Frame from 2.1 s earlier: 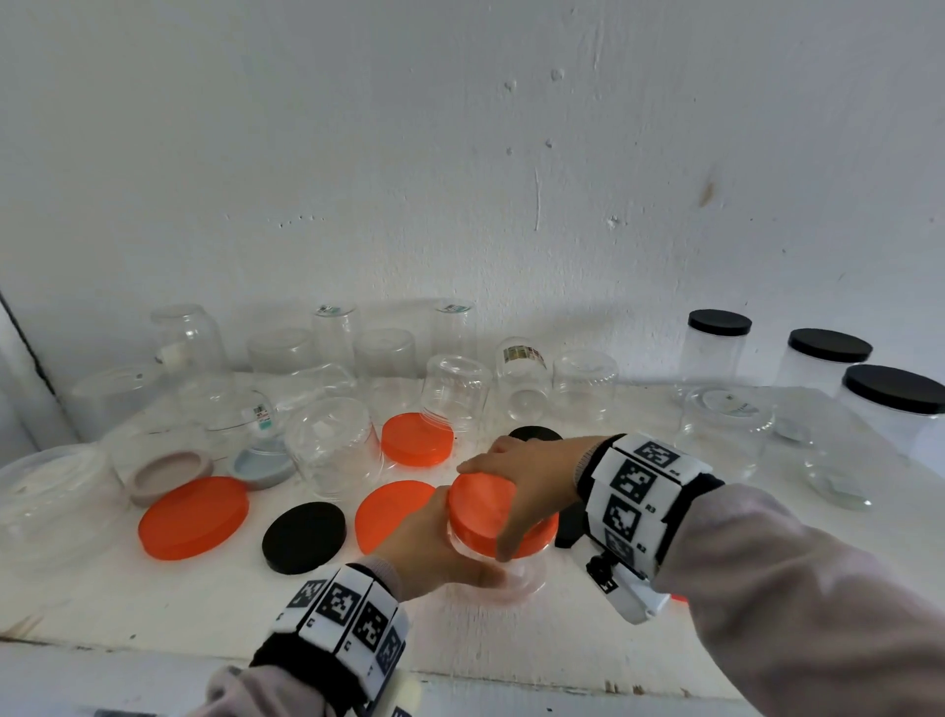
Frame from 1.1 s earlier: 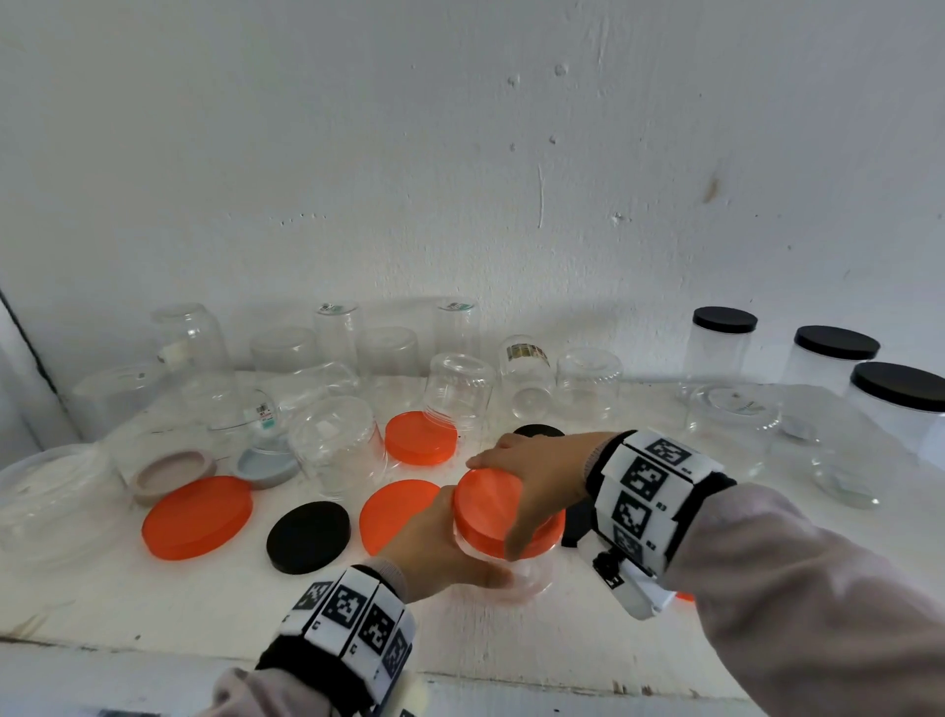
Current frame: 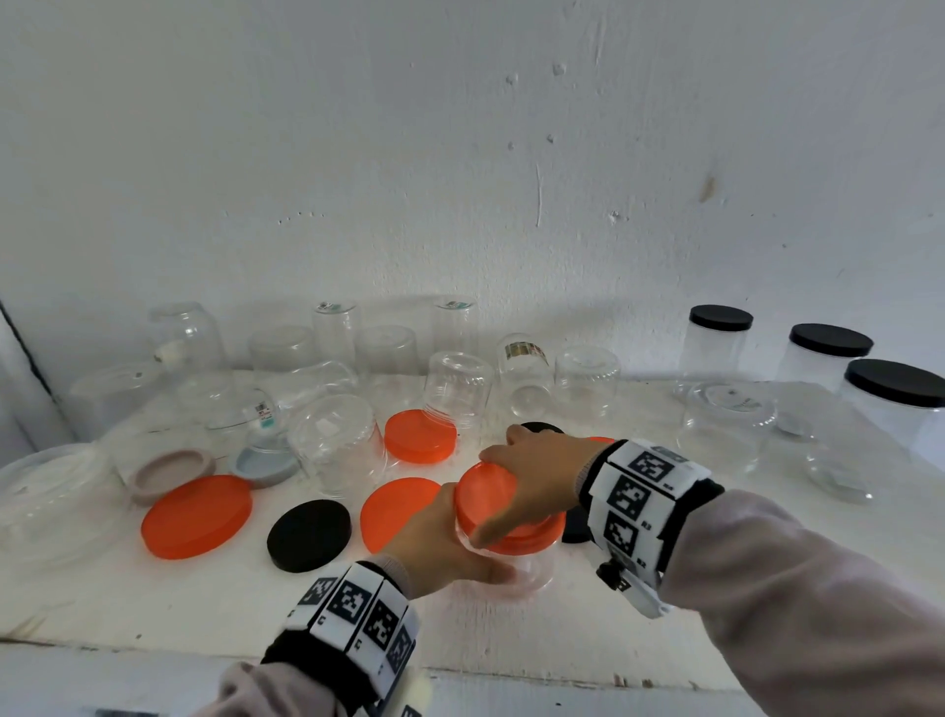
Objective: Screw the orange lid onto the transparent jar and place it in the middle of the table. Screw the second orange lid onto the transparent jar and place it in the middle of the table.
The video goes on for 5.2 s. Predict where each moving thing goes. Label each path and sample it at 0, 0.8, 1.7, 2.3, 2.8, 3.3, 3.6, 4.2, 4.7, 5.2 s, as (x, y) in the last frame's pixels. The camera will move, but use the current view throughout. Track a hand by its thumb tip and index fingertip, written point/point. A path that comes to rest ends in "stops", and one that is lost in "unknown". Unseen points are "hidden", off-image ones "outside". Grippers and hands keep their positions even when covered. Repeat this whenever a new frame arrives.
orange lid: (509, 509) (509, 512) (501, 506) (524, 445) (543, 396) (611, 364) (620, 369) (604, 361) stops
transparent jar: (509, 563) (509, 566) (505, 566) (527, 507) (546, 458) (607, 411) (614, 409) (600, 397) stops
orange lid: (598, 441) (598, 441) (598, 441) (598, 441) (598, 441) (598, 441) (598, 441) (598, 441) (621, 447) (562, 407)
transparent jar: (586, 383) (586, 383) (586, 383) (586, 383) (586, 383) (646, 327) (664, 316) (668, 322) (670, 348) (642, 380)
right hand: (465, 545)/(476, 464) (488, 546)/(461, 465) (457, 528)/(494, 463) (578, 409)/(590, 379) (568, 386)/(599, 346) (630, 342)/(666, 289) (649, 343)/(687, 277) (652, 352)/(686, 267) (666, 372)/(693, 292) (635, 409)/(670, 337)

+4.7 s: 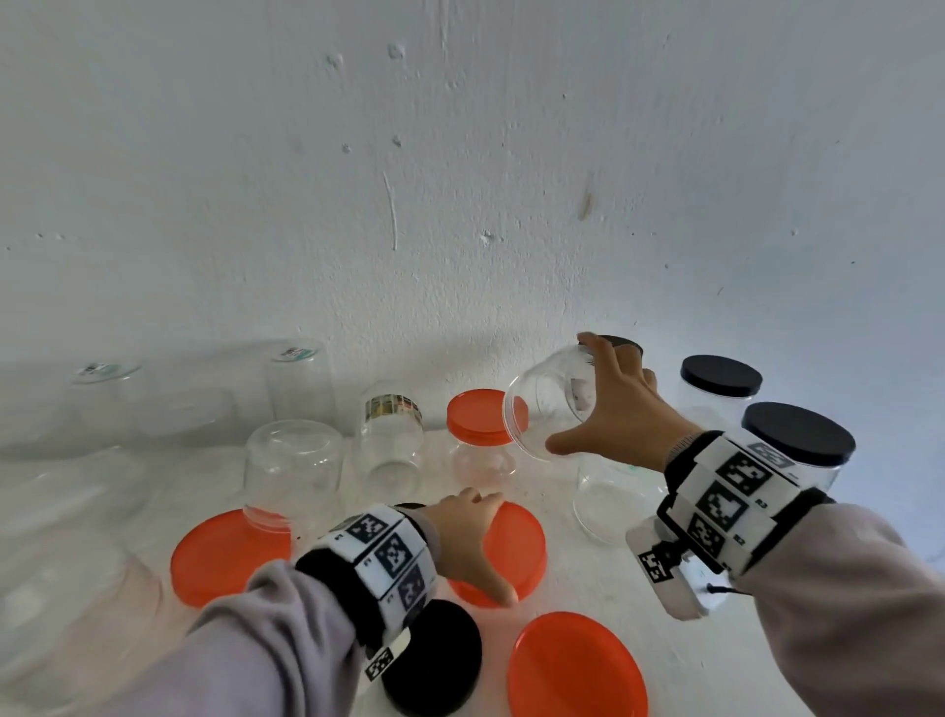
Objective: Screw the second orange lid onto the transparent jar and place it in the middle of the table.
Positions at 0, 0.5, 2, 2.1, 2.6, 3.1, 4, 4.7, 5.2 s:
orange lid: (501, 553) (398, 541) (292, 703) (304, 711) outside outside outside outside outside
transparent jar: (555, 405) (520, 461) outside outside outside outside outside stops
left hand: (518, 603)/(503, 491) (411, 546)/(409, 469) outside/(288, 567) outside/(301, 572) outside/(254, 582) outside/(288, 649) outside/(290, 647) stops
right hand: (549, 444)/(575, 336) (509, 515)/(549, 404) outside/(349, 644) outside/(354, 634) outside/(347, 590) outside/(248, 624) outside/(251, 637) outside/(252, 637) outside/(282, 634)

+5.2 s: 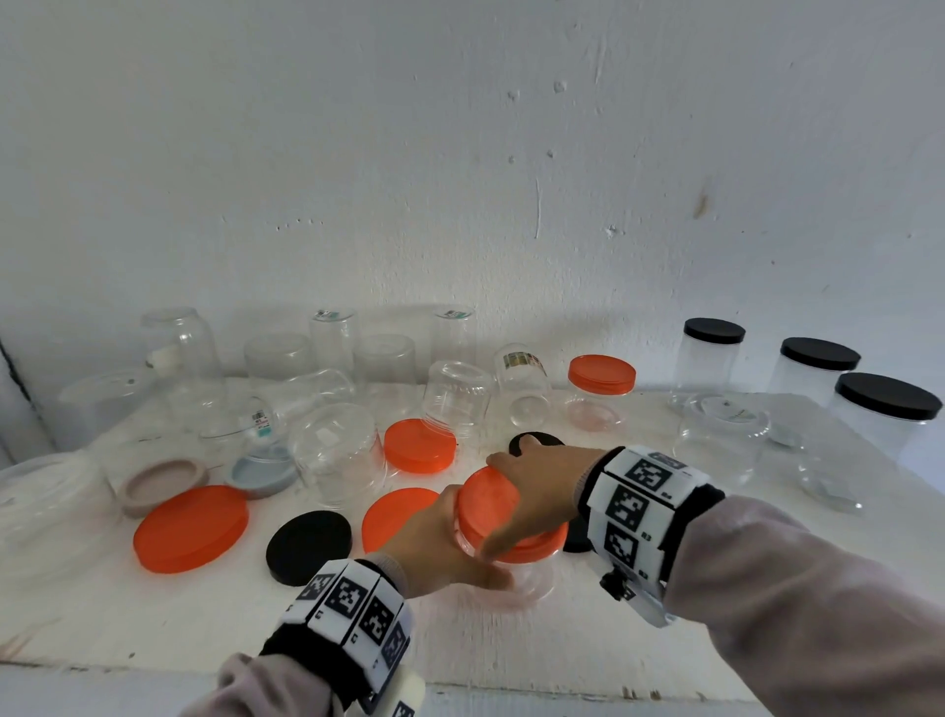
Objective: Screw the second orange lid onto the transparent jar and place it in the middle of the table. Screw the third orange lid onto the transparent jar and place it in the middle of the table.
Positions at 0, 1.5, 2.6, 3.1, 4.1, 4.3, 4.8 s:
orange lid: (511, 513) (513, 514) (516, 516) (511, 517) (534, 482) (584, 426) (632, 414)
transparent jar: (511, 572) (512, 574) (516, 576) (513, 578) (529, 548) (579, 489) (626, 460)
left hand: (513, 582)/(483, 486) (518, 581)/(484, 490) (520, 584)/(487, 493) (520, 588)/(487, 495) (519, 546)/(522, 471) (580, 481)/(574, 403) (637, 455)/(603, 389)
right hand: (473, 563)/(484, 472) (466, 558)/(484, 473) (479, 562)/(484, 477) (460, 544)/(508, 483) (658, 424)/(679, 387) (678, 431)/(711, 393) (694, 444)/(715, 386)

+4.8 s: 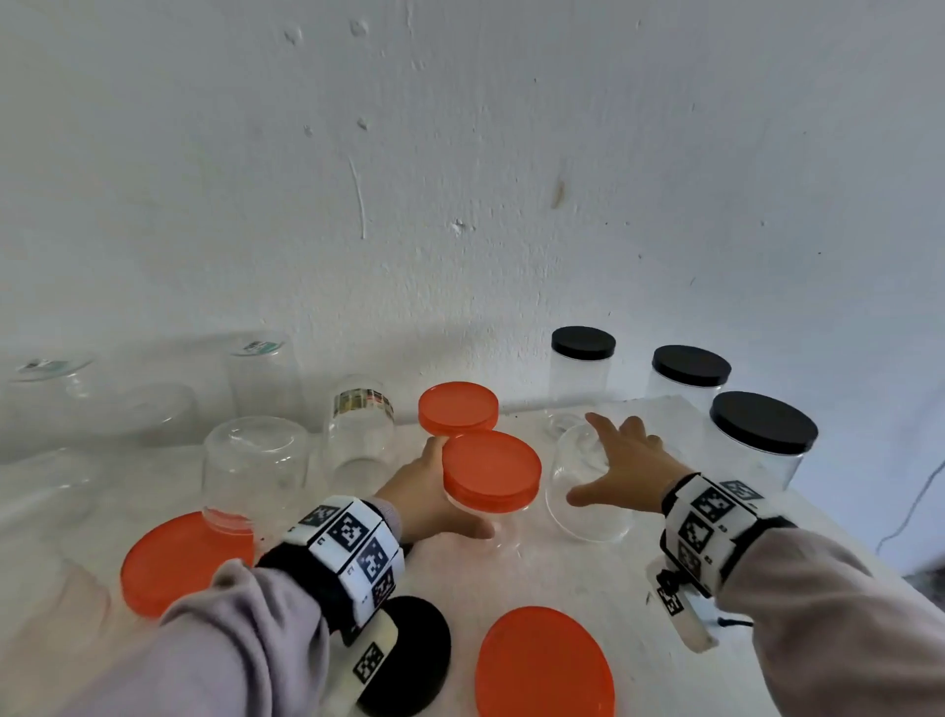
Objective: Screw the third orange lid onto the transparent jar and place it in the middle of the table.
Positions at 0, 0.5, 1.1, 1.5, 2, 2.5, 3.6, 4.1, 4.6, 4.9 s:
transparent jar: (490, 525) (478, 500) stops
orange lid: (543, 670) (543, 670) outside outside outside outside outside outside outside outside
transparent jar: (594, 483) (610, 483) (610, 534) (541, 615) outside outside outside outside outside outside
left hand: (495, 532)/(457, 434) (544, 550)/(535, 455) outside/(556, 621) outside/(410, 591) outside/(204, 579) outside/(221, 585) outside/(277, 613) outside/(238, 661) outside/(250, 686) outside/(244, 685)
right hand: (565, 500)/(587, 415) (594, 522)/(612, 414) (607, 588)/(623, 451) (533, 674)/(565, 500) outside/(404, 619) outside/(327, 677) outside/(327, 674) outside/(217, 652) outside/(194, 678) outside/(166, 716)

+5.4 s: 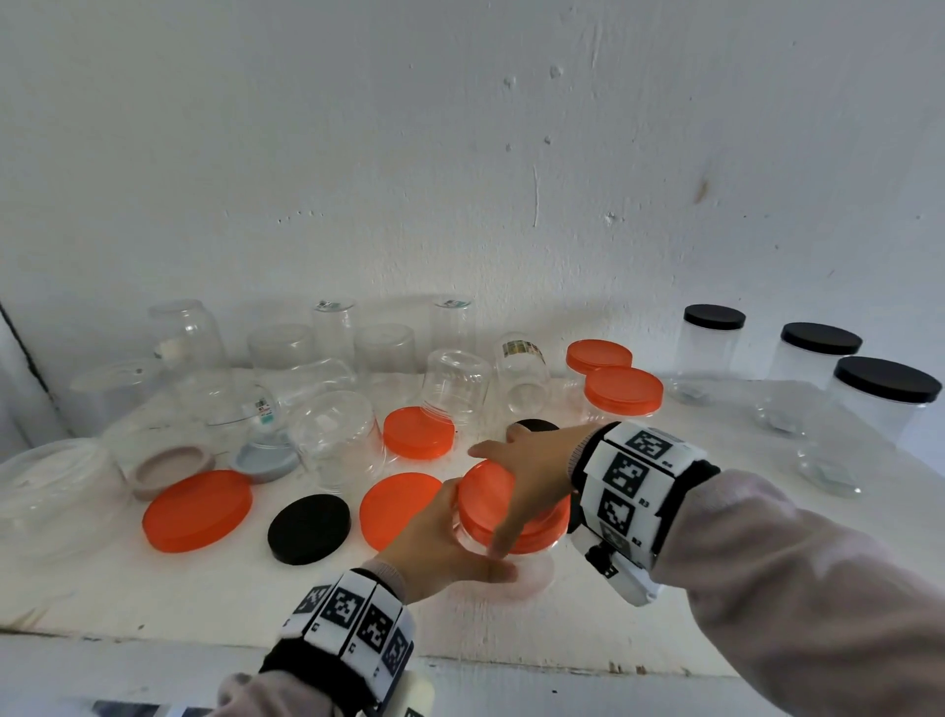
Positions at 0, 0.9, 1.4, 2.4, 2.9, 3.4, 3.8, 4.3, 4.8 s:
right hand: (480, 558)/(470, 456) (477, 547)/(476, 449) (485, 558)/(480, 461) (458, 536)/(498, 459) (466, 539)/(495, 461) (484, 559)/(471, 461) (468, 551)/(486, 461) (477, 555)/(494, 463) (472, 542)/(489, 464)

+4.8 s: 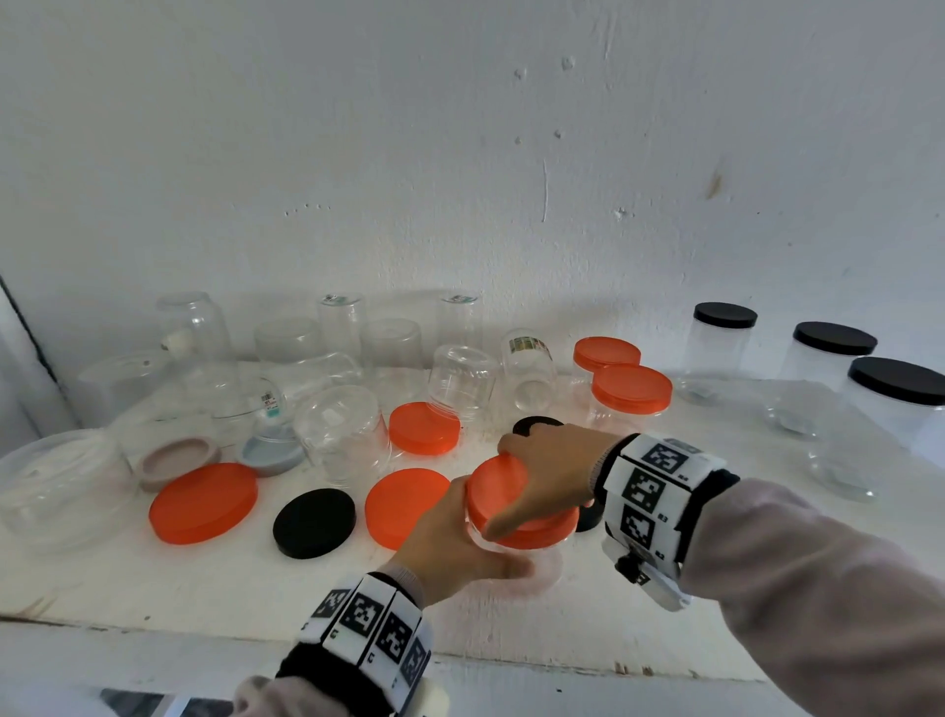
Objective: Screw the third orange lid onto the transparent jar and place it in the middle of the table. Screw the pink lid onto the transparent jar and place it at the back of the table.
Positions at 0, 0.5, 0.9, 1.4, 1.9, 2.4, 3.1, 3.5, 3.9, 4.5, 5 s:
orange lid: (521, 501) (521, 502) (521, 504) (523, 505) (521, 504) (518, 505) (524, 509) (522, 507) (524, 489) (489, 415) (490, 390)
transparent jar: (520, 562) (519, 563) (520, 563) (520, 564) (521, 565) (521, 565) (522, 569) (522, 568) (526, 547) (494, 461) (496, 430)
left hand: (532, 568)/(494, 476) (532, 569)/(494, 475) (532, 569)/(494, 475) (530, 572)/(496, 477) (531, 571)/(496, 476) (533, 573)/(496, 477) (532, 578)/(499, 480) (531, 577)/(499, 480) (531, 555)/(495, 447) (498, 456)/(463, 391) (507, 425)/(469, 371)
right hand: (479, 540)/(495, 461) (496, 558)/(500, 462) (521, 557)/(477, 458) (509, 562)/(478, 457) (491, 553)/(490, 457) (475, 544)/(504, 471) (499, 563)/(491, 463) (495, 560)/(495, 463) (503, 496)/(503, 439) (515, 377)/(549, 361) (510, 367)/(550, 351)

